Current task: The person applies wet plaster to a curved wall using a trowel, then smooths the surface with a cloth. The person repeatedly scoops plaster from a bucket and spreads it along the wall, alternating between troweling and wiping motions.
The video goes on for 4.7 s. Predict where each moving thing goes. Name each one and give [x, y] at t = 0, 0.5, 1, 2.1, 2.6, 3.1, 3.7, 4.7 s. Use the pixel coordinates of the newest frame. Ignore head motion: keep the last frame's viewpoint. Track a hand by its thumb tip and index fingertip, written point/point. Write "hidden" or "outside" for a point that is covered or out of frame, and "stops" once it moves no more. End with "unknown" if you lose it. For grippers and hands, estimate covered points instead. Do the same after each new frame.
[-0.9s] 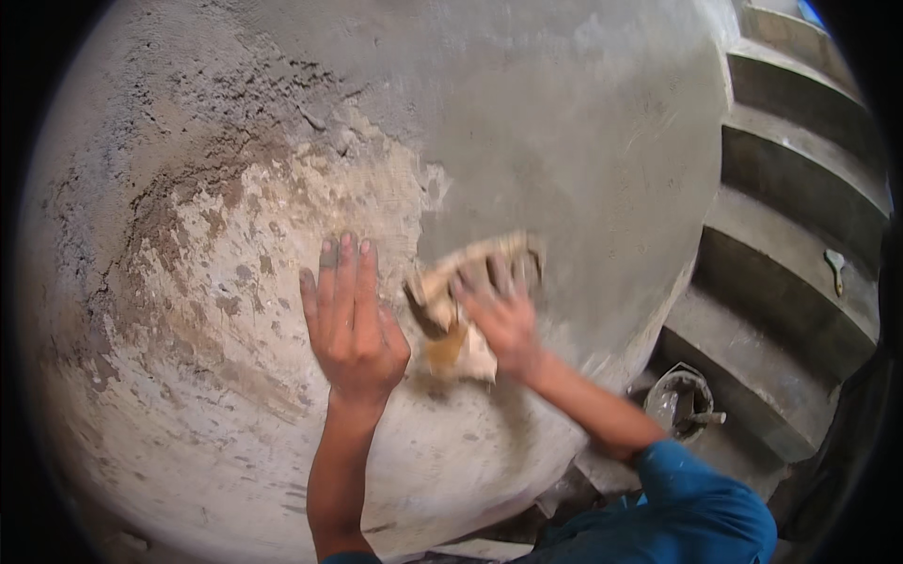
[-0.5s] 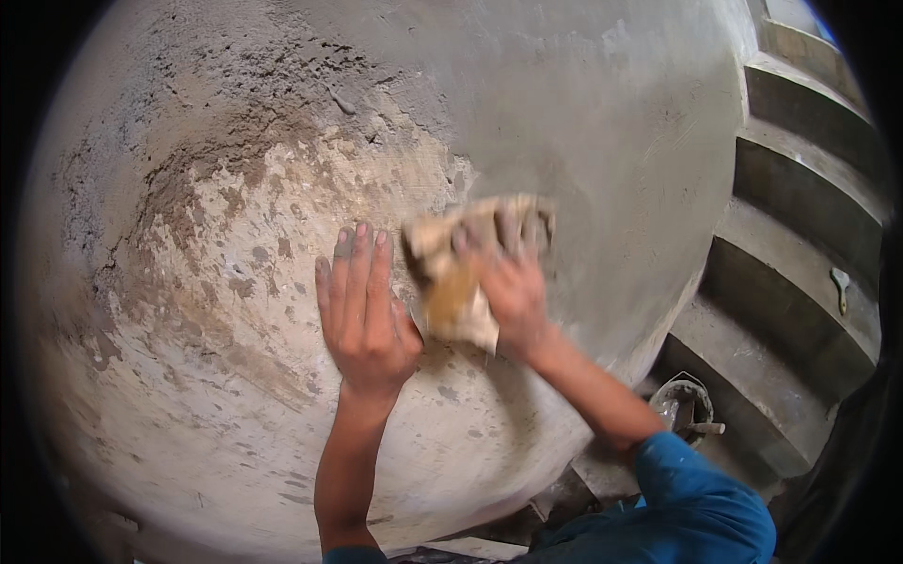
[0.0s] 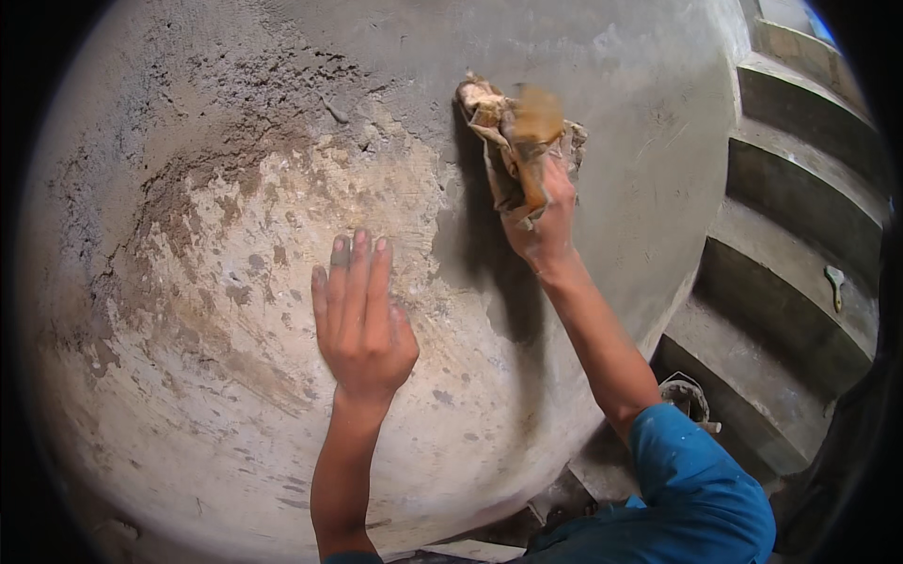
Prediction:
crumpled tan wiping cloth: [518, 145] [563, 194] [504, 244] [553, 153] [499, 178] [584, 61] [503, 286] [575, 267]
left hand: [384, 303]/[382, 241] [400, 297]/[397, 229] [400, 281]/[394, 209] [408, 255]/[408, 177] [410, 252]/[406, 177] [410, 253]/[410, 177] [401, 249]/[406, 175] [396, 254]/[398, 177]
right hand: [482, 223]/[486, 184] [522, 217]/[525, 183] [493, 233]/[497, 189] [549, 149]/[539, 129] [519, 169]/[514, 137] [553, 132]/[555, 104] [512, 244]/[521, 203] [539, 300]/[548, 276]

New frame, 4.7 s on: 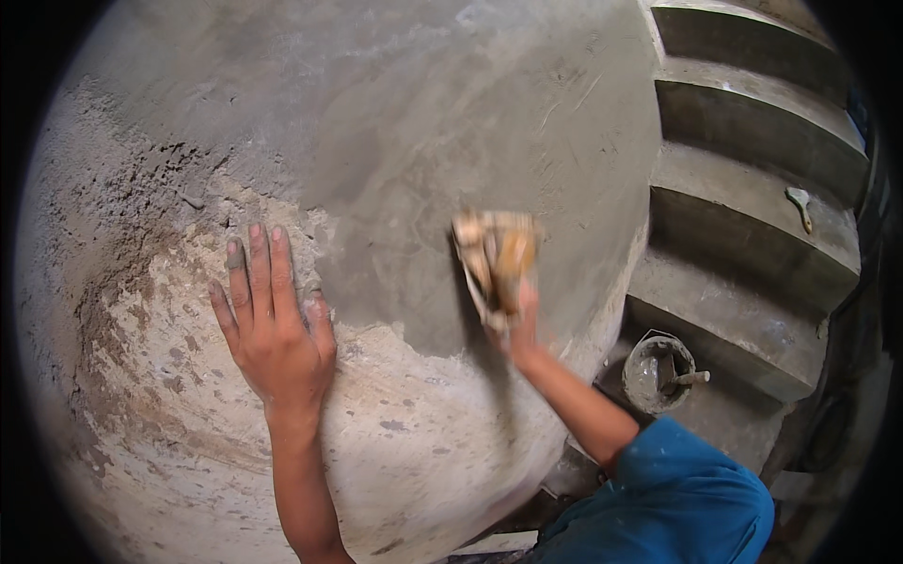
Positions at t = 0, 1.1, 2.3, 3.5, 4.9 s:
crumpled tan wiping cloth: [498, 262] [517, 257] [537, 270] [574, 288] [534, 345]
left hand: [302, 304]/[277, 233] [412, 310]/[416, 249] [414, 304]/[418, 247] [426, 292]/[433, 240] [429, 290]/[437, 241]
right hand: [468, 306]/[471, 279] [488, 320]/[490, 294] [508, 311]/[511, 291] [549, 327]/[552, 313] [526, 364]/[527, 339]

